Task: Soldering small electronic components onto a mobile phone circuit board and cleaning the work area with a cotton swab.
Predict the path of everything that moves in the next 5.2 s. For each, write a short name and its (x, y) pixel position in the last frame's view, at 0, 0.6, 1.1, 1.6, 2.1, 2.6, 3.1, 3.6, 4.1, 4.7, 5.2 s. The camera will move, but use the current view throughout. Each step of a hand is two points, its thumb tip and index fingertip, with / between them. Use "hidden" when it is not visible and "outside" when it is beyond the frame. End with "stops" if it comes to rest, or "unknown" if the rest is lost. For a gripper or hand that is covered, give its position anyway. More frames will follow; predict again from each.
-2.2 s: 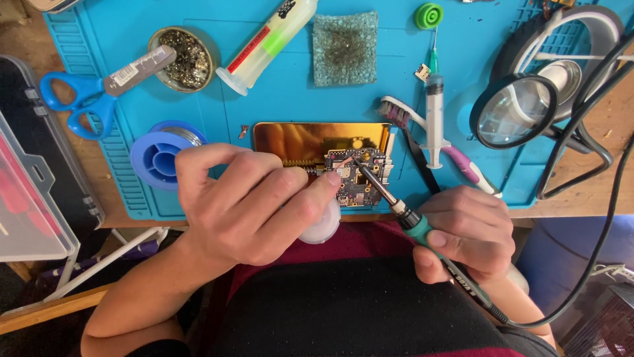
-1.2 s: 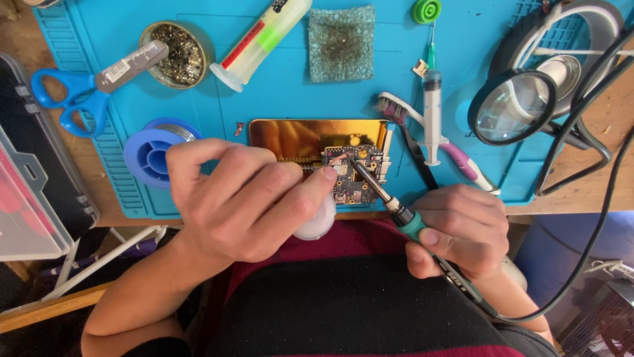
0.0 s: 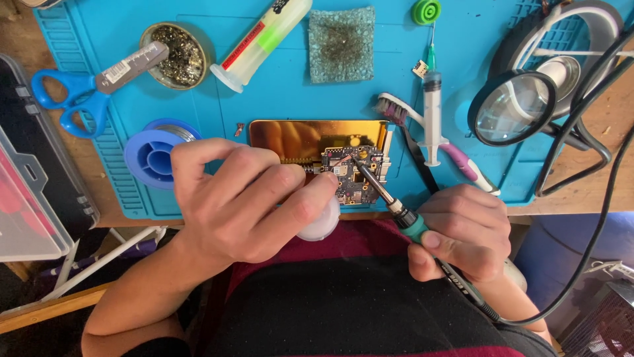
soldering iron with green grip: (413, 226) (416, 228) (430, 227) (415, 225) (411, 225) (415, 225) stops
left hand: (301, 171)/(323, 179) (314, 169)/(328, 180) (327, 170)/(332, 175) (326, 169)/(330, 178) (325, 171)/(330, 180) (317, 164)/(331, 176) (317, 165)/(328, 176) (310, 167)/(327, 182) (310, 166)/(329, 181) (319, 167)/(331, 182) (316, 168)/(326, 183)
right hand: (418, 249)/(436, 239) (421, 254)/(440, 240) (435, 254)/(461, 240) (420, 250)/(439, 236) (416, 250)/(436, 238) (418, 249)/(440, 239) (418, 247)/(438, 237) (420, 250)/(437, 240) (423, 254)/(440, 240) (424, 255)/(442, 240) (421, 254)/(437, 240)

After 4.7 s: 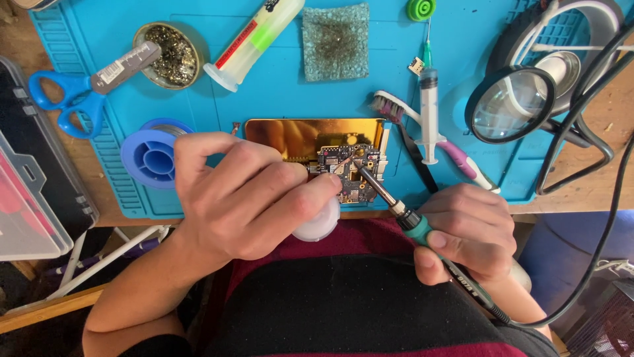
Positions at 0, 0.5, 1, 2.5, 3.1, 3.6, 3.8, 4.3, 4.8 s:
soldering iron with green grip: (417, 228) (414, 227) (413, 228) (414, 227) (411, 228) (408, 228) (408, 228) (408, 230) (440, 230)
left hand: (313, 165)/(327, 179) (310, 165)/(322, 181) (308, 167)/(322, 181) (305, 168)/(320, 181) (296, 165)/(322, 180) (303, 177)/(323, 183) (307, 175)/(323, 181) stops
right hand: (422, 253)/(441, 238) (420, 252)/(436, 238) (418, 252)/(435, 240) (420, 251)/(437, 239) (418, 253)/(433, 241) (414, 253)/(430, 239) (415, 253)/(429, 239) (415, 254)/(428, 240) (447, 261)/(480, 245)

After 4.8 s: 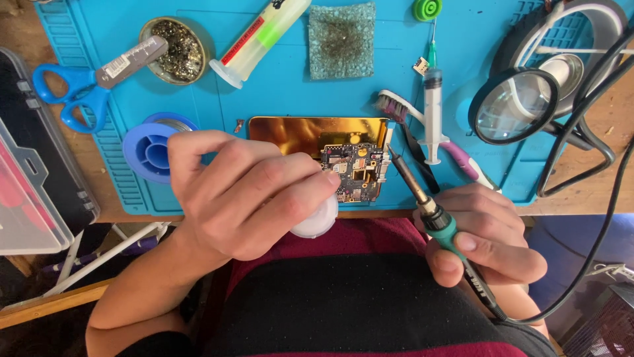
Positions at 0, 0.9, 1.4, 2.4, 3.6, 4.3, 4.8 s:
soldering iron with green grip: (443, 229) (413, 227) (411, 226) (419, 227) (411, 228) stops
right hand: (449, 260)/(482, 245) (419, 251)/(435, 239) (418, 252)/(432, 240) (428, 254)/(445, 239) (417, 255)/(430, 240) stops

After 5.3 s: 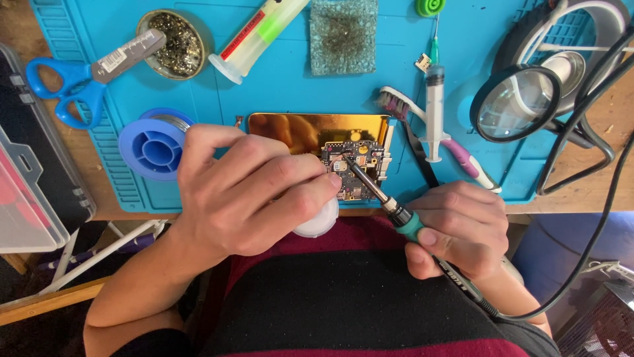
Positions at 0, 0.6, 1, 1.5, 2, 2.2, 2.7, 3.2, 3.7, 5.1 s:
left hand: (316, 164)/(330, 177) (317, 163)/(331, 180) (315, 162)/(332, 178) (318, 162)/(332, 178) (318, 163)/(335, 177) (328, 168)/(335, 180) (328, 178)/(335, 184) (336, 181)/(337, 182) (333, 180)/(337, 183) (336, 176)/(341, 179)

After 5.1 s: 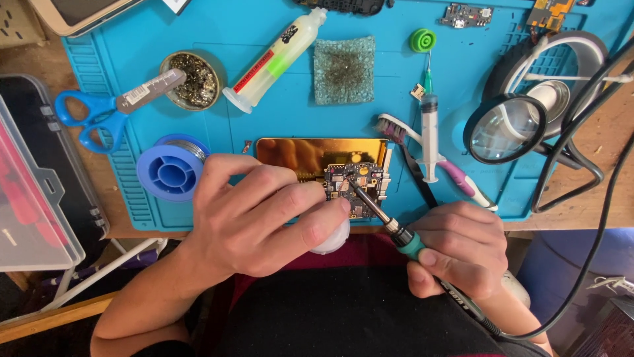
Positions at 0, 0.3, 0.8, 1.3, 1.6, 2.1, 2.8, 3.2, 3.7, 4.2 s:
soldering iron with green grip: (410, 244) (409, 244) (409, 243) (409, 241) (407, 237) (405, 236) (478, 261) (463, 260) (558, 297) (485, 284)
white spool of desoldering wick: (329, 235) (329, 235) (329, 234) (329, 234) (330, 231) (330, 229) (269, 277) (230, 307) (288, 321) (164, 304)
left hand: (338, 198)/(342, 200) (337, 196)/(341, 201) (339, 196)/(341, 200) (338, 195)/(340, 201) (337, 193)/(336, 198) (340, 190)/(336, 195) (274, 243)/(278, 237) (225, 276)/(240, 270) (301, 300)/(306, 285) (181, 274)/(186, 262)
right hand: (415, 269)/(430, 256) (416, 267)/(430, 255) (415, 267)/(428, 254) (414, 264)/(429, 253) (410, 259)/(431, 249) (408, 260)/(429, 249) (493, 316)/(478, 285) (449, 311)/(438, 275) (495, 306)/(471, 286) (415, 272)/(409, 290)

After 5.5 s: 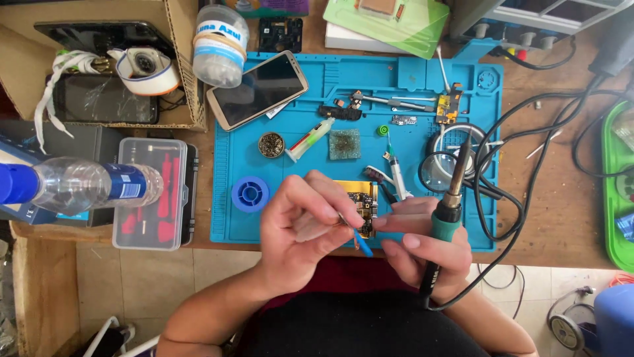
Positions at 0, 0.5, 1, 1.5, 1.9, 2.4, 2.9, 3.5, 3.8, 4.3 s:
soldering iron with green grip: (445, 224) (409, 200) (400, 190) (421, 202) (410, 210) (408, 207) (407, 205) (415, 202) (451, 183) (429, 173)
white spool of desoldering wick: (313, 227) (330, 218) (332, 237) (320, 277) (326, 271) (336, 265) (336, 261) (332, 260) (318, 249) (337, 242)
blue-handled scissors: (359, 240) (364, 232) (380, 227) (385, 242) (381, 260) (379, 253) (377, 249) (383, 234) (387, 180) (362, 166)
left hand: (346, 230)/(326, 221) (359, 215)/(340, 209) (366, 228)/(347, 222) (323, 252)/(328, 254) (333, 236)/(332, 244) (344, 233)/(341, 240) (336, 249)/(343, 241) (335, 237)/(339, 238) (337, 219)/(335, 224) (368, 224)/(358, 223)
right hand: (391, 244)/(409, 241) (380, 257)/(400, 225) (370, 250)/(401, 225) (385, 266)/(419, 233) (387, 282)/(414, 243) (385, 277)/(412, 243) (382, 271)/(410, 238) (383, 258)/(414, 232) (394, 201)/(414, 199) (393, 242)/(417, 205)

